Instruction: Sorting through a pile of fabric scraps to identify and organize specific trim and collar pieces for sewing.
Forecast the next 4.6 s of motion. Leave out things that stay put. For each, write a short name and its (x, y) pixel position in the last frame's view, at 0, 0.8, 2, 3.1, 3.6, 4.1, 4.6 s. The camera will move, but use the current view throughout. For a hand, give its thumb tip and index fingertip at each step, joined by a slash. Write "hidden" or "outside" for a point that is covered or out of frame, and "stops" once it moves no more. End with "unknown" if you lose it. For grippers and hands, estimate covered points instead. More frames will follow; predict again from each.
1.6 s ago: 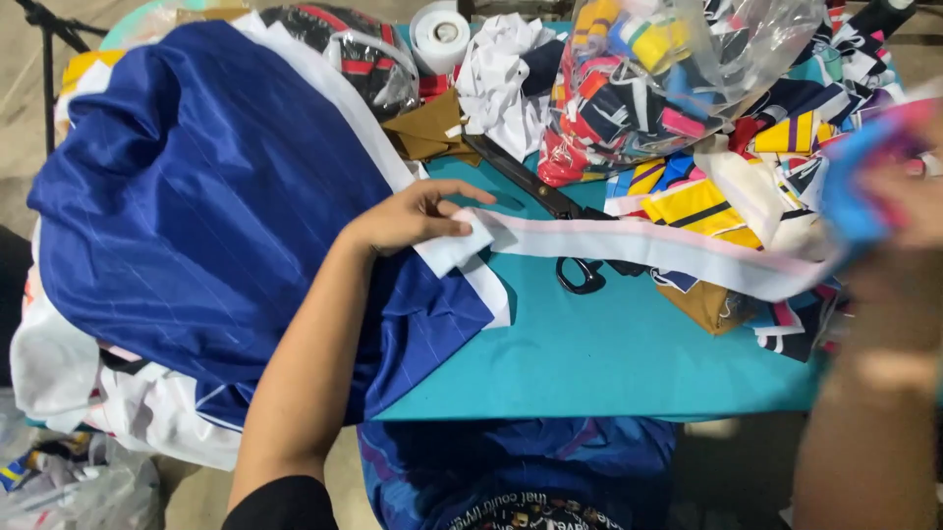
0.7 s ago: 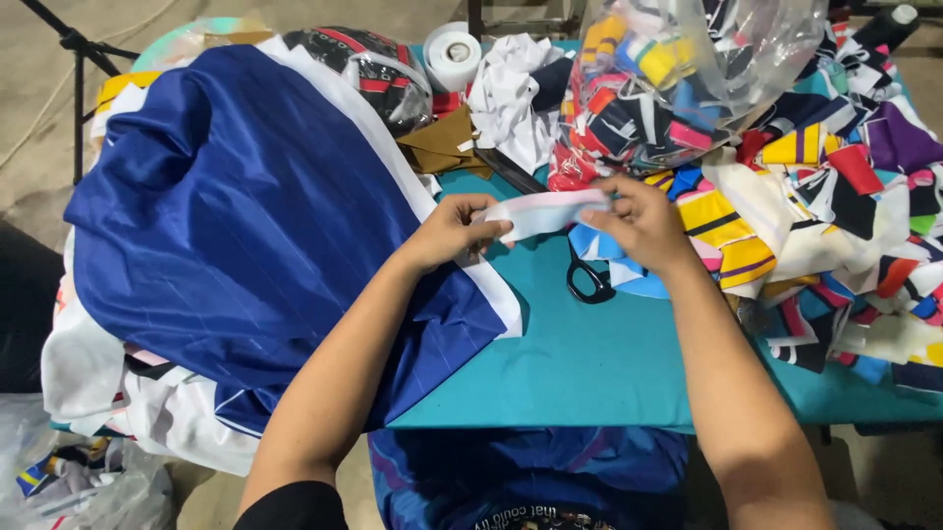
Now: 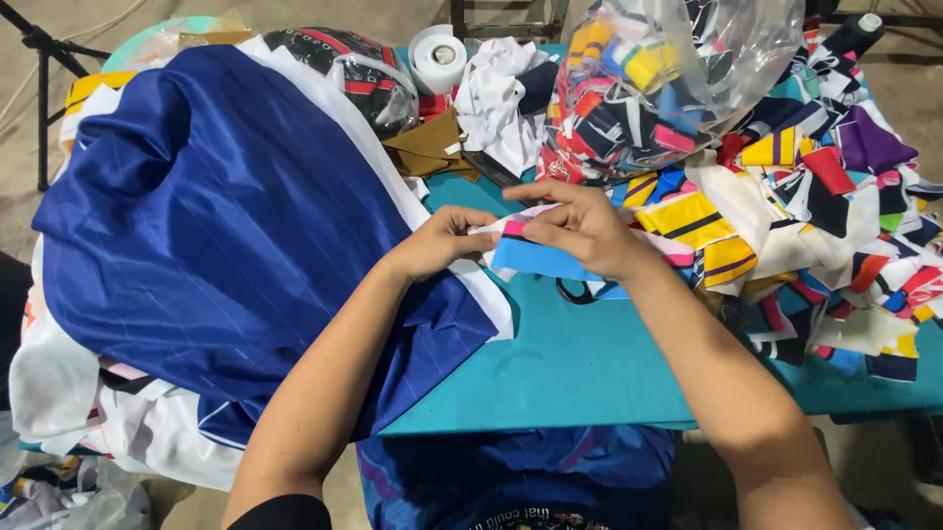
blue, pink and white striped trim strip: (542, 255) (538, 247) (536, 245) (524, 244) (521, 244) (532, 229) (533, 240)
left hand: (506, 243)/(513, 241) (509, 244)/(509, 239) (504, 231)/(506, 234) (501, 226)/(506, 225) (492, 203)/(501, 228) (494, 223)/(507, 216) (495, 216)/(501, 214)
right hand: (528, 235)/(510, 184) (522, 227)/(522, 209) (519, 231)/(520, 231) (511, 234)/(522, 247) (513, 235)/(532, 253) (538, 210)/(528, 227) (530, 212)/(520, 219)

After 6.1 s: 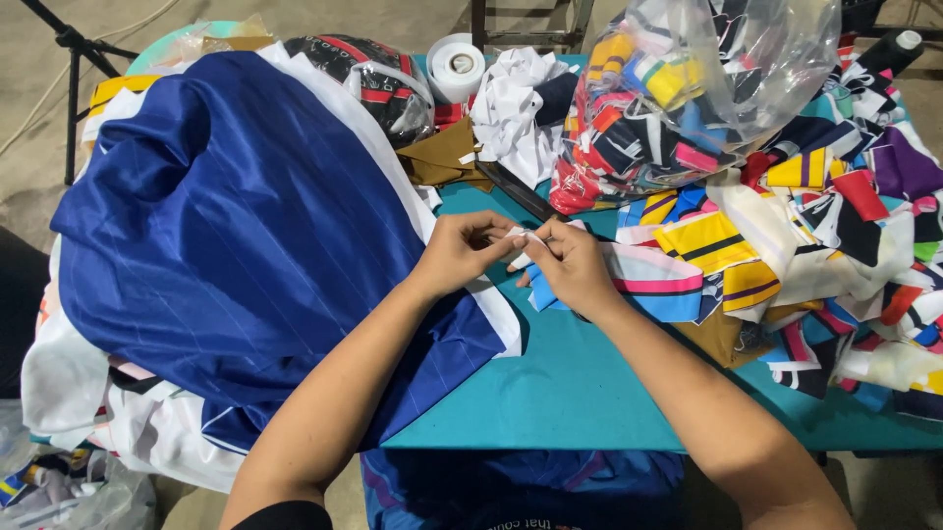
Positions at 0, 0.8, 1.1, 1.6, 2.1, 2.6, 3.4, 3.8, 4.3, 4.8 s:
blue, pink and white striped trim strip: (641, 280) (522, 241) (485, 239) (506, 262) (564, 331) (565, 333) (557, 324) stops
left hand: (521, 243)/(524, 232) (446, 162)/(453, 154) (340, 113)/(346, 116) (337, 159)/(340, 156) (447, 292)/(455, 293) (459, 263)/(472, 264) (447, 244)/(452, 248) stops
right hand: (518, 240)/(523, 253) (518, 271)/(542, 289) (585, 319)/(599, 339) (657, 358)/(650, 363) (669, 370)/(646, 359) (730, 297)/(743, 257) (675, 311)/(683, 272) (665, 321)/(644, 316) (645, 316)/(677, 268) (671, 322)/(668, 303)

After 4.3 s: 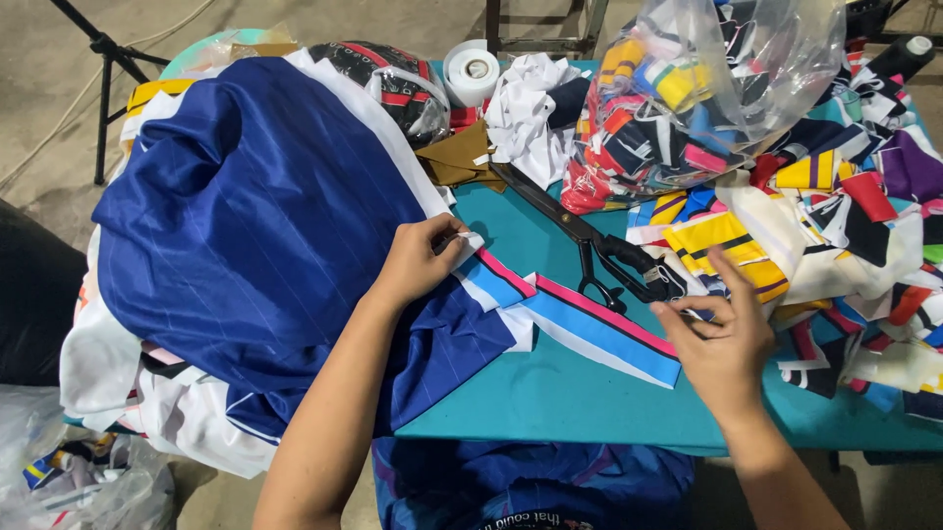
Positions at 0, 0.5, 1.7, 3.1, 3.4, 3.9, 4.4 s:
blue, pink and white striped trim strip: (566, 317) (566, 316) (546, 284) (597, 275) (600, 288) (603, 282) (483, 308)
left hand: (461, 240)/(466, 236) (462, 239)/(468, 239) (413, 196)/(423, 195) (406, 288)/(414, 282) (419, 307)/(439, 297) (435, 318)/(447, 303) (429, 313)/(433, 298)
right hand: (655, 308)/(686, 261) (681, 314)/(677, 295) (672, 357)/(673, 347) (783, 243)/(781, 239) (755, 240)/(758, 216) (750, 220)/(764, 191) (504, 277)/(504, 249)

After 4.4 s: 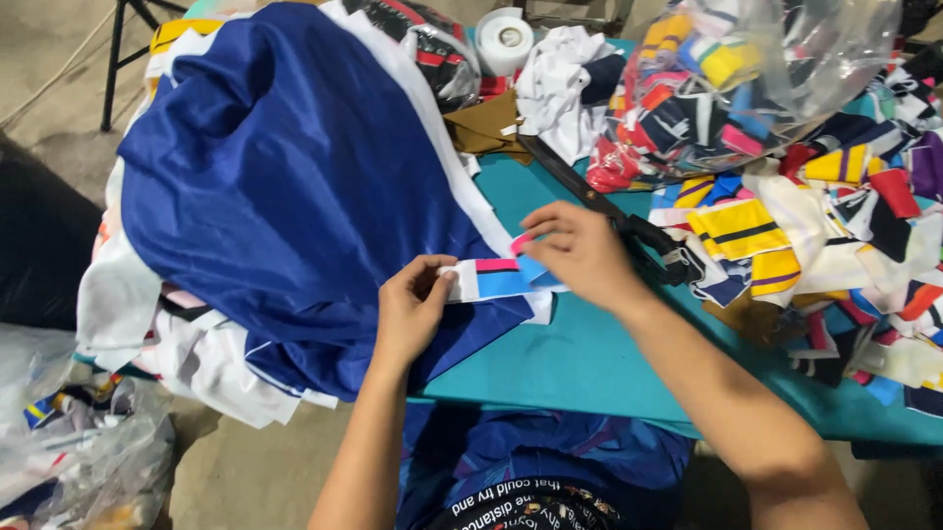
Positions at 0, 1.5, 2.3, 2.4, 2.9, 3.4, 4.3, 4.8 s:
blue, pink and white striped trim strip: (504, 275) (567, 221) (552, 219) (551, 217) (557, 208) (567, 216) (572, 200) (556, 216)
left hand: (449, 277)/(454, 263) (519, 184)/(524, 175) (517, 216)/(524, 207) (518, 212)/(526, 202) (522, 210)/(528, 202) (520, 209)/(526, 206) (519, 189)/(521, 186) (516, 196)/(514, 193)
right hand: (529, 246)/(531, 218) (587, 233)/(588, 233) (581, 227)/(579, 222) (584, 227)/(582, 226) (595, 219)/(589, 216) (604, 217)/(599, 212) (629, 198)/(625, 189) (604, 201)/(602, 185)

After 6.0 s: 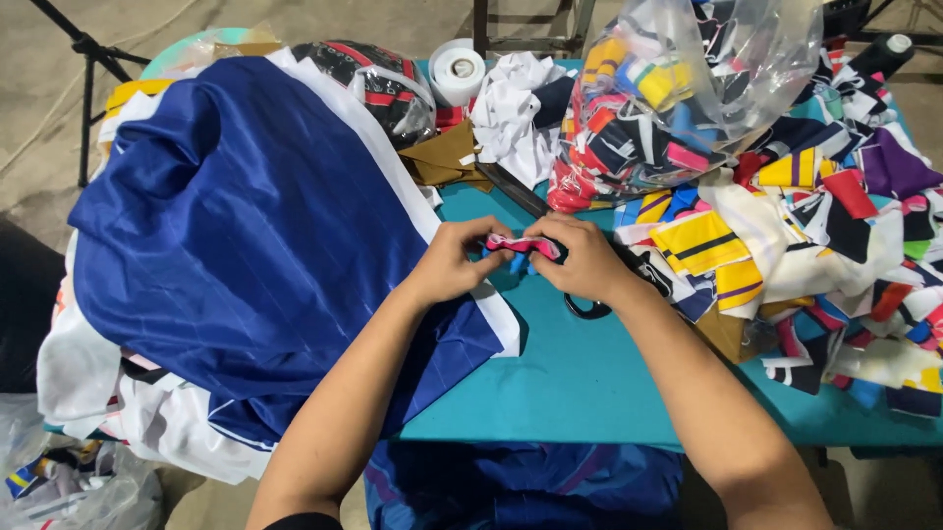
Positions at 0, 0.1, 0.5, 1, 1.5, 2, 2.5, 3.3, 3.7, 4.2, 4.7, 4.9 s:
left hand: (512, 258)/(515, 248) (505, 253)/(507, 241) (506, 248)/(510, 241) (510, 255)/(512, 231) (509, 259)/(511, 242) (525, 268)/(533, 258) (520, 259)/(526, 259) (509, 265)/(511, 264) (512, 264)/(518, 257) (515, 263)/(514, 238) stops
right hand: (534, 256)/(520, 237) (531, 249)/(522, 237) (524, 252)/(518, 243) (530, 245)/(523, 238) (536, 245)/(529, 241) (543, 242)/(543, 225) (536, 234)/(539, 223) (533, 259)/(517, 236) (533, 259)/(524, 249) (522, 260)/(518, 242) (527, 260)/(518, 239) (529, 266)/(511, 215)

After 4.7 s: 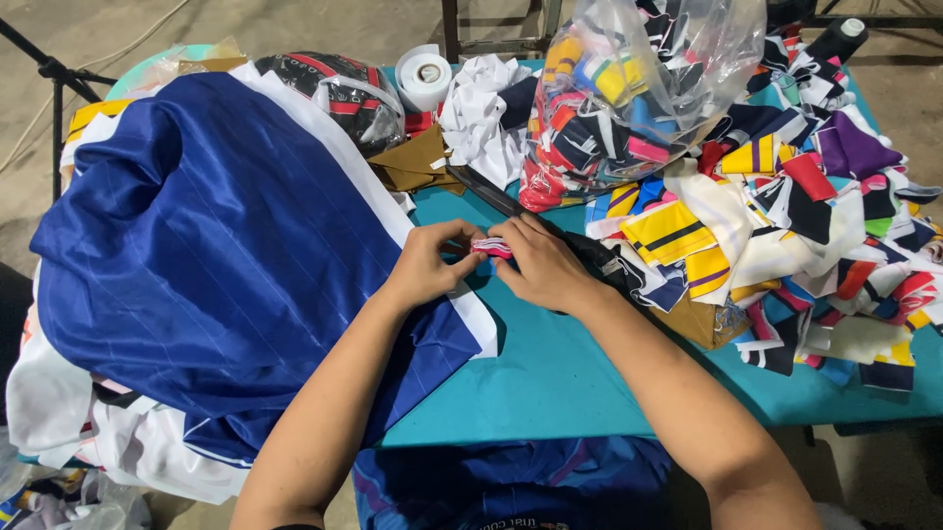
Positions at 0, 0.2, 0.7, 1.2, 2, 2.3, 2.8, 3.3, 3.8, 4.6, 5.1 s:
blue, pink and white striped trim strip: (491, 249) (488, 255) (489, 247) (502, 243) (494, 241) (495, 248) (496, 265) (526, 272) (555, 196) (607, 30) (607, 30)
left hand: (483, 257)/(484, 240) (484, 258)/(484, 244) (484, 252)/(483, 240) (493, 253)/(489, 229) (484, 246)/(480, 239) (484, 246)/(481, 241) (489, 255)/(489, 249) (542, 255)/(536, 249) (508, 204)/(506, 208) (542, 225)/(537, 228) (697, 225)/(707, 209)
right hand: (500, 259)/(489, 239) (502, 265)/(480, 215) (499, 260)/(482, 222) (502, 248)/(493, 240) (493, 248)/(495, 232) (491, 243)/(487, 239) (494, 253)/(482, 237) (533, 274)/(522, 265) (568, 213)/(569, 192) (705, 262)/(700, 226) (724, 266)/(734, 253)

